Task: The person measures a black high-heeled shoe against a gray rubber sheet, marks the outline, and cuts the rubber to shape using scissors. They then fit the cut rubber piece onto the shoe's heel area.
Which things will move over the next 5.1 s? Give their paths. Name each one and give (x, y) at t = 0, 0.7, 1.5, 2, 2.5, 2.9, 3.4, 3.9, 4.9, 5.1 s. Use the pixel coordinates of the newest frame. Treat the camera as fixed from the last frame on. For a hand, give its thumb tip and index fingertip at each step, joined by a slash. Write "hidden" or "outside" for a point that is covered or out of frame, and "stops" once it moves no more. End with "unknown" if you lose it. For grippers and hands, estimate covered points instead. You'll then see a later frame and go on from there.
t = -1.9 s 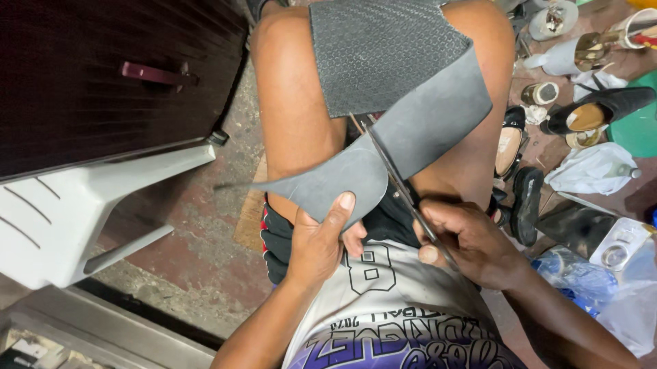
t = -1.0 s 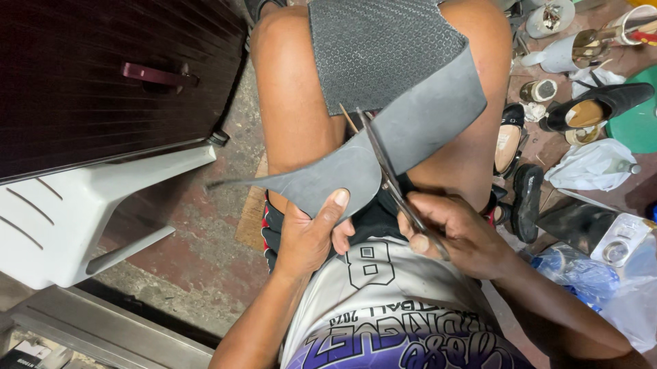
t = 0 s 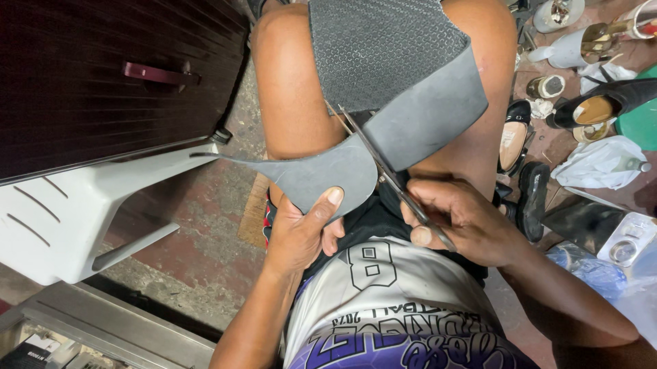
large metal scissors: (390, 178) (387, 172) (382, 165) (381, 165) (378, 169) (377, 167) (380, 168) (377, 170) stops
rounded gray rubber sole piece: (328, 180) (323, 178) (312, 164) (308, 167) (305, 171) stops
textured gray rubber sheet: (397, 68) (384, 69) (386, 66) (378, 68) (374, 74) (369, 74) (372, 72) (366, 75) (369, 81) (369, 79)
left hand: (335, 195)/(339, 191) (328, 199)/(335, 199) (337, 162)/(346, 174) (332, 169)/(336, 176) (336, 174)/(337, 180) (331, 176)/(332, 186) (331, 177)/(329, 185) (329, 188)/(320, 166) stops
right hand: (412, 236)/(426, 226) (413, 234)/(429, 223) (400, 228)/(415, 218) (405, 232)/(423, 220) (406, 226)/(415, 220) (412, 234)/(417, 216) (416, 236)/(425, 221) (413, 239)/(421, 218) (410, 241)/(425, 220) (413, 241)/(430, 220)

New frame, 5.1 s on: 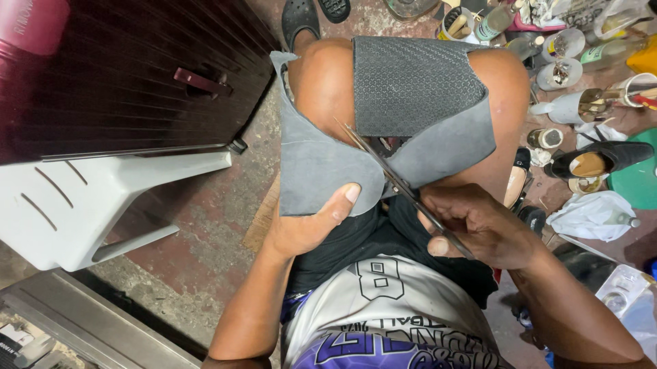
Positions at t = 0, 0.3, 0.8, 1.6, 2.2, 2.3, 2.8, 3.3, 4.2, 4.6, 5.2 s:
large metal scissors: (400, 184) (398, 184) (397, 187) (398, 186) (394, 189) (392, 188) (404, 140) (556, 79) outside outside (421, 66)
rounded gray rubber sole piece: (328, 176) (322, 172) (321, 175) (322, 174) (321, 176) (329, 180) (334, 180) (262, 137) (442, 4) outside outside
textured gray rubber sheet: (420, 94) (420, 92) (417, 95) (421, 94) outside stops
left hand: (350, 194)/(346, 173) (345, 189)/(341, 193) (343, 194)/(335, 200) (342, 194)/(338, 194) (340, 199)/(334, 198) (347, 205)/(342, 201) (346, 203)/(342, 202) (295, 163)/(281, 124) (442, 19)/outside outside outside
right hand: (431, 248)/(444, 233) (429, 248)/(444, 235) (427, 248)/(444, 228) (427, 248)/(445, 233) (418, 248)/(433, 235) (414, 244)/(425, 231) (412, 198)/(407, 185) (559, 169)/(513, 151) outside (493, 17)/(479, 30) (422, 115)/(424, 113)

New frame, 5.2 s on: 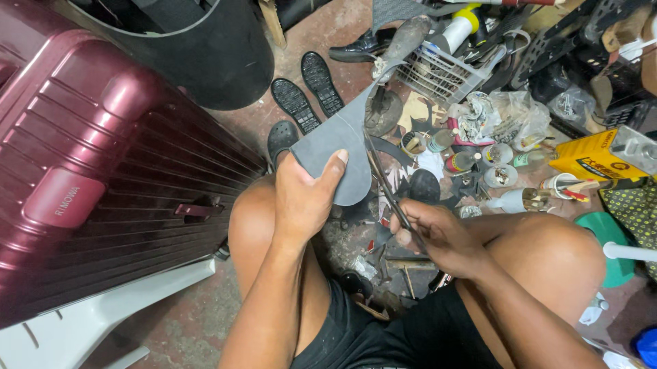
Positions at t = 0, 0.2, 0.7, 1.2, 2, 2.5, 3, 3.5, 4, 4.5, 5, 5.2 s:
rounded gray rubber sole piece: (336, 157) (338, 158) (338, 160) (339, 159) (345, 164) (354, 173) (351, 172) (357, 181) (355, 184) (353, 186) (357, 196) (352, 196)
left hand: (344, 154)/(343, 144) (345, 156)/(344, 147) (345, 156)/(343, 144) (348, 157)/(343, 145) (355, 163)/(353, 148) (365, 174)/(365, 158) (362, 174)/(364, 157) (369, 182)/(371, 165) (367, 188)/(371, 173) (364, 191)/(370, 179) (368, 200)/(375, 184) (365, 200)/(373, 188)
right hand: (396, 237)/(397, 234) (391, 234)/(395, 234) (392, 234)/(403, 237) (396, 232)/(401, 237) (395, 233)/(401, 237) (399, 233)/(400, 234) (395, 240)/(404, 242) (400, 241)/(407, 241) (399, 244)/(403, 242) (396, 242)/(404, 245) (399, 241)/(402, 244) (400, 244)/(407, 252)

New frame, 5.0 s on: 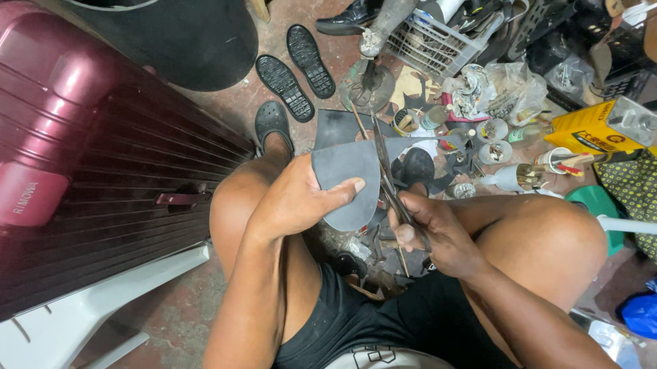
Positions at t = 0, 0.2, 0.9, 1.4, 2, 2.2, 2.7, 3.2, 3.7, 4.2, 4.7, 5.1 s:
large metal scissors: (387, 176) (385, 175) (381, 173) (411, 138) (441, 145) (514, 149) (469, 260) (433, 233) (425, 233) hidden hidden hidden
rounded gray rubber sole piece: (348, 182) (343, 182) (341, 187) (372, 166) (403, 182) (406, 165) (362, 156) (333, 183) (354, 167) (446, 165) (512, 199) (485, 208)
glossy black heeled shoe: hidden hidden hidden hidden hidden hidden (506, 244) (506, 244) (506, 243) (534, 248) (562, 244) (503, 276)
left hand: (360, 186)/(366, 169) (356, 187)/(365, 174) (354, 191)/(365, 175) (342, 136)/(371, 142) (379, 174)/(391, 154) (389, 155)/(382, 147) (339, 168)/(368, 148) (324, 181)/(341, 161) (340, 180)/(351, 150) (444, 197)/(439, 146) (502, 191)/(506, 165) (480, 196)/(474, 181)
right hand: (394, 228)/(398, 230) (395, 231)/(402, 237) (393, 225)/(402, 228) (395, 192)/(392, 182) (427, 184)/(436, 187) (511, 168)/(507, 177) (463, 279)/(467, 289) (424, 245)/(433, 250) (454, 256)/(470, 254) (534, 274)/(523, 282) (552, 275)/(528, 250) (500, 279)/(468, 267)

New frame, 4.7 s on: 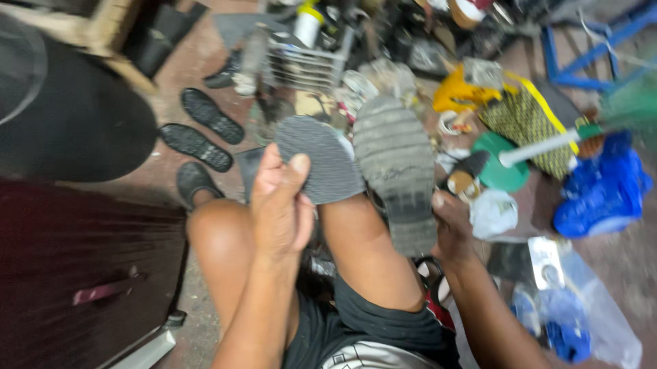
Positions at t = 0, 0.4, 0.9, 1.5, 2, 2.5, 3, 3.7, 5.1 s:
rounded gray rubber sole piece: (318, 160) (307, 178) (323, 177) (337, 169) (335, 167) (334, 170) (333, 170) (334, 170) (340, 184)
glossy black heeled shoe: (398, 174) (353, 224) (339, 234) (344, 218) (344, 213) (341, 213) (339, 213) (336, 214) (347, 207)
left hand: (302, 158)/(300, 136) (292, 170)/(289, 160) (319, 178)/(304, 161) (292, 169)/(299, 161) (293, 171)/(300, 167) (305, 175)/(294, 168) (321, 177)/(292, 167) (323, 177)/(293, 163) (320, 182)/(309, 152)
right hand: (437, 202)/(415, 191) (395, 228)/(372, 231) (357, 176)/(367, 135) (345, 154)/(346, 135) (345, 155)/(334, 136) (342, 157)/(333, 142) (339, 159)/(329, 133) (341, 205)/(339, 141) (354, 204)/(361, 141)

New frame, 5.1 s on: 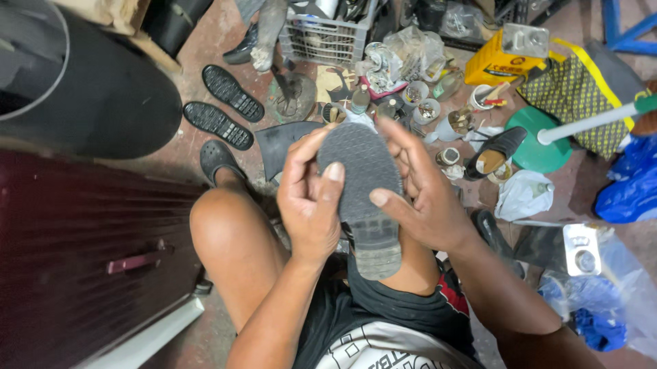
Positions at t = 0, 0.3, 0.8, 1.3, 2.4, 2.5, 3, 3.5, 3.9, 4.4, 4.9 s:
rounded gray rubber sole piece: (359, 172) (356, 177) (347, 199) (328, 218) (318, 184) (320, 185) (323, 173) (355, 166) (355, 170) (332, 168) (331, 171)
glossy black heeled shoe: (368, 205) (368, 208) (363, 221) (329, 245) (322, 213) (324, 213) (322, 210) (336, 215) (336, 215) (336, 205) (338, 206)
left hand: (338, 169)/(327, 136) (334, 170)/(324, 133) (324, 196)/(314, 138) (301, 228)/(291, 189) (306, 183)/(284, 140) (311, 192)/(284, 142) (321, 185)/(281, 135) (285, 195)/(281, 139) (292, 189)/(286, 141) (333, 198)/(309, 151) (330, 195)/(314, 151)
right hand: (373, 195)/(385, 127) (368, 212)/(383, 160) (360, 238)/(382, 186) (346, 245)/(361, 189) (336, 203)/(331, 168) (338, 203)/(333, 167) (344, 197)/(337, 158) (362, 183)/(339, 158) (358, 185)/(335, 157) (352, 192)/(349, 159) (347, 199)/(349, 160)

